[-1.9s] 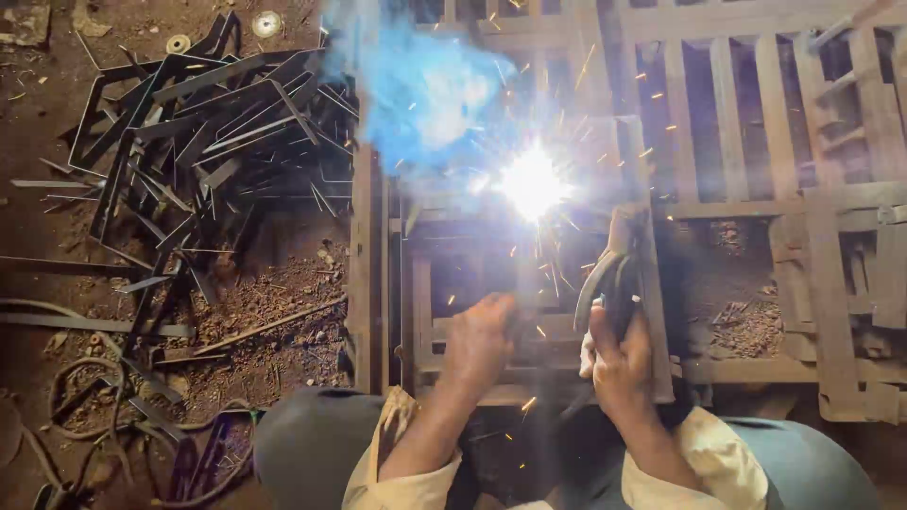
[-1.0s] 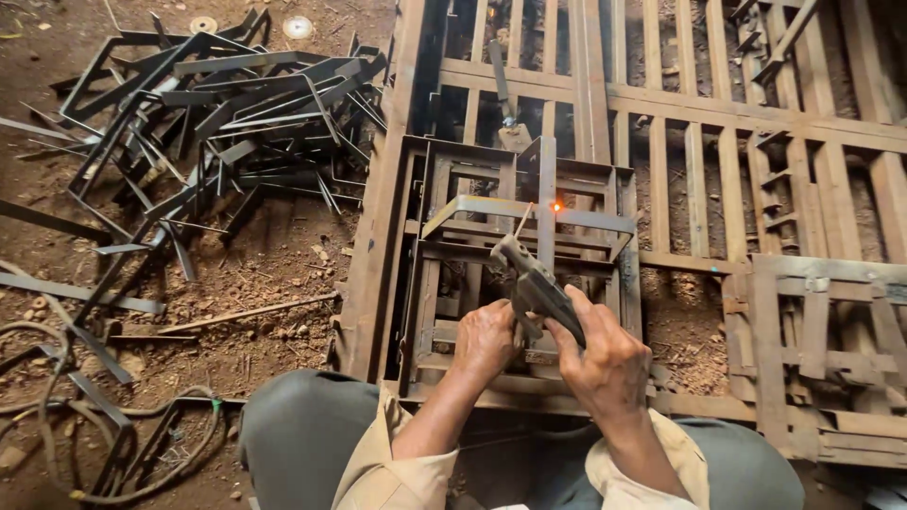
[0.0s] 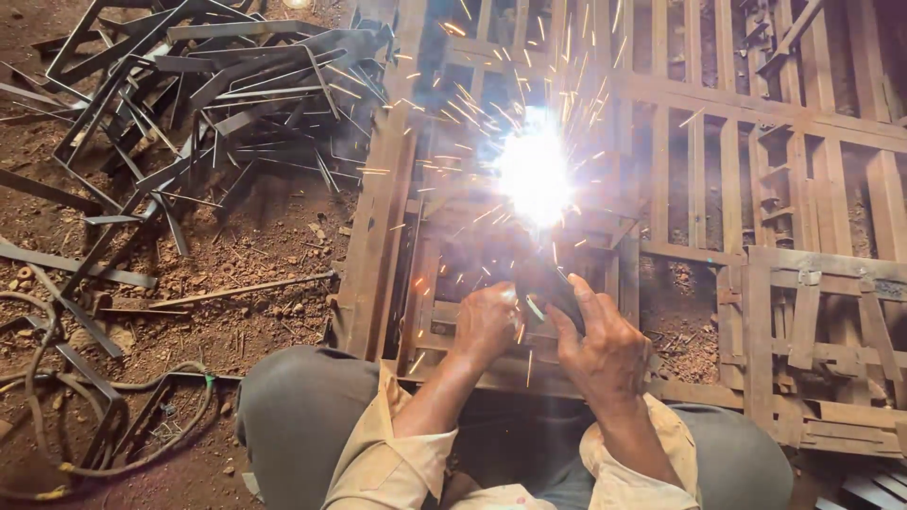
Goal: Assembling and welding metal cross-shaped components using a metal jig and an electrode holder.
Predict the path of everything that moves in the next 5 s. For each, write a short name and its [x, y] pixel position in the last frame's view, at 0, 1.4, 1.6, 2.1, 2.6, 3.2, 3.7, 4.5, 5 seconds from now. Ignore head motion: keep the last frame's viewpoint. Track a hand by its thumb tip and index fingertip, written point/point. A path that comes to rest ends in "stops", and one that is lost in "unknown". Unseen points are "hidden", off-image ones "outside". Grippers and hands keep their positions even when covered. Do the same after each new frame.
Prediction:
electrode holder: [550, 283] [604, 268] [602, 267] [597, 273] [602, 276] [604, 274] [743, 272] [664, 346] [664, 346]
welded cross of bent steel strips: [539, 205] [541, 196] [550, 195] [552, 201] [555, 201] [549, 196] [556, 186] [553, 186] [551, 176]
left hand: [524, 302]/[526, 300] [529, 292]/[513, 296] [527, 294]/[513, 297] [527, 290]/[516, 295] [525, 297]/[523, 286] [530, 296]/[520, 292] [540, 285]/[527, 283] [472, 196]/[451, 176] [465, 183]/[456, 169]
right hand: [551, 312]/[572, 276] [612, 293]/[586, 290] [609, 288]/[586, 290] [607, 290]/[584, 288] [607, 290]/[586, 297] [611, 291]/[588, 291] [731, 298]/[729, 288] [677, 304]/[681, 284] [614, 209]/[621, 201]

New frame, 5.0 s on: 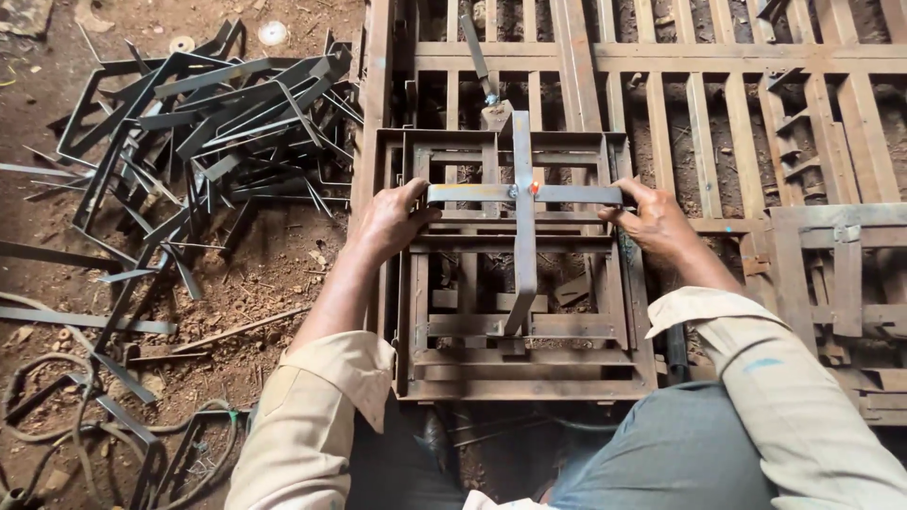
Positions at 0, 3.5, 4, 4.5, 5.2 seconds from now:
bent flat steel strip: hidden [289, 93] [240, 183] [279, 301] [206, 355]
left hand: [437, 212]/[427, 199] [321, 138]/[315, 137] [222, 272]/[226, 275] [227, 420]/[229, 419] [195, 380]/[146, 410]

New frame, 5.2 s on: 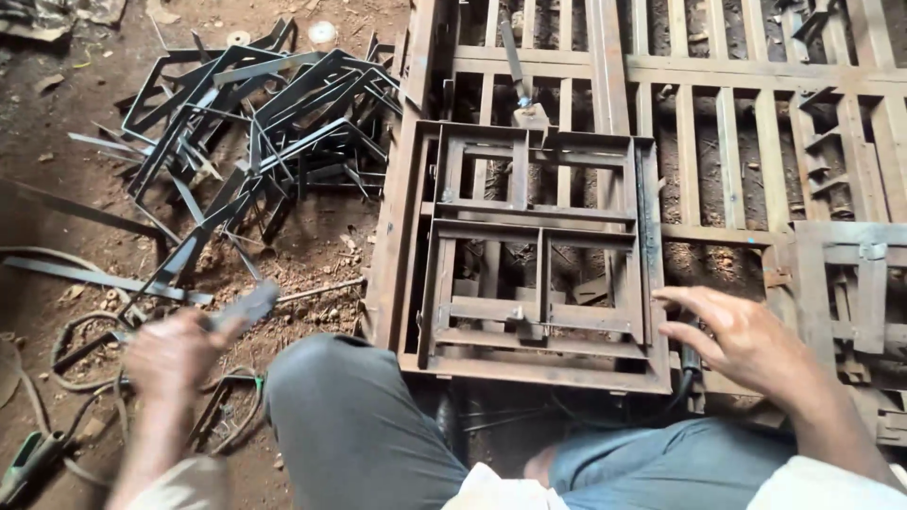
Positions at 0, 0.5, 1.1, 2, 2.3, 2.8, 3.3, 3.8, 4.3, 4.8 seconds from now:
bent flat steel strip: [252, 305] [478, 162] [578, 202] [569, 209] [573, 208] [560, 213] [559, 214] [583, 215] [602, 205] [582, 180]
left hand: [241, 326]/[197, 346] [314, 242]/[301, 232] [480, 219]/[480, 199] [477, 226]/[473, 203] [487, 216]/[476, 199] [477, 193]/[473, 216] [488, 192]/[488, 193] [496, 199]/[500, 201] [505, 190]/[503, 182] [372, 134]/[362, 136]
right hand: [659, 330]/[657, 289] [592, 233]/[633, 128] [648, 224]/[659, 221] [627, 231]/[640, 225] [641, 230]/[644, 221] [623, 227]/[622, 227] [613, 225]/[613, 226] [664, 115]/[647, 110] [517, 148]/[530, 157] [584, 140]/[582, 161]

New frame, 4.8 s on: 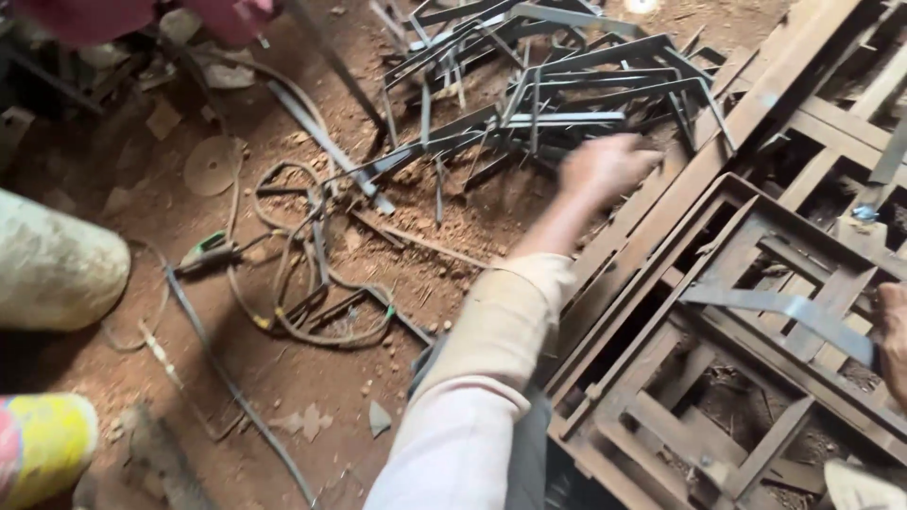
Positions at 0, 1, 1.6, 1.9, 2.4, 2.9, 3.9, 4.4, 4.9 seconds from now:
bent flat steel strip: [843, 334] [868, 394] [859, 401] stops
bent flat steel strip: hidden [676, 58] outside outside outside outside [847, 431] [859, 421] [830, 397]
left hand: [664, 160]/[643, 151] [668, 101]/[644, 100] outside outside outside outside [716, 506]/[722, 498] [716, 509]/[714, 494] [704, 501]/[692, 487]
right hand: [900, 304]/[865, 317] [894, 310]/[880, 314] outside outside outside outside [838, 471]/[876, 444] [846, 475]/[869, 450] outside

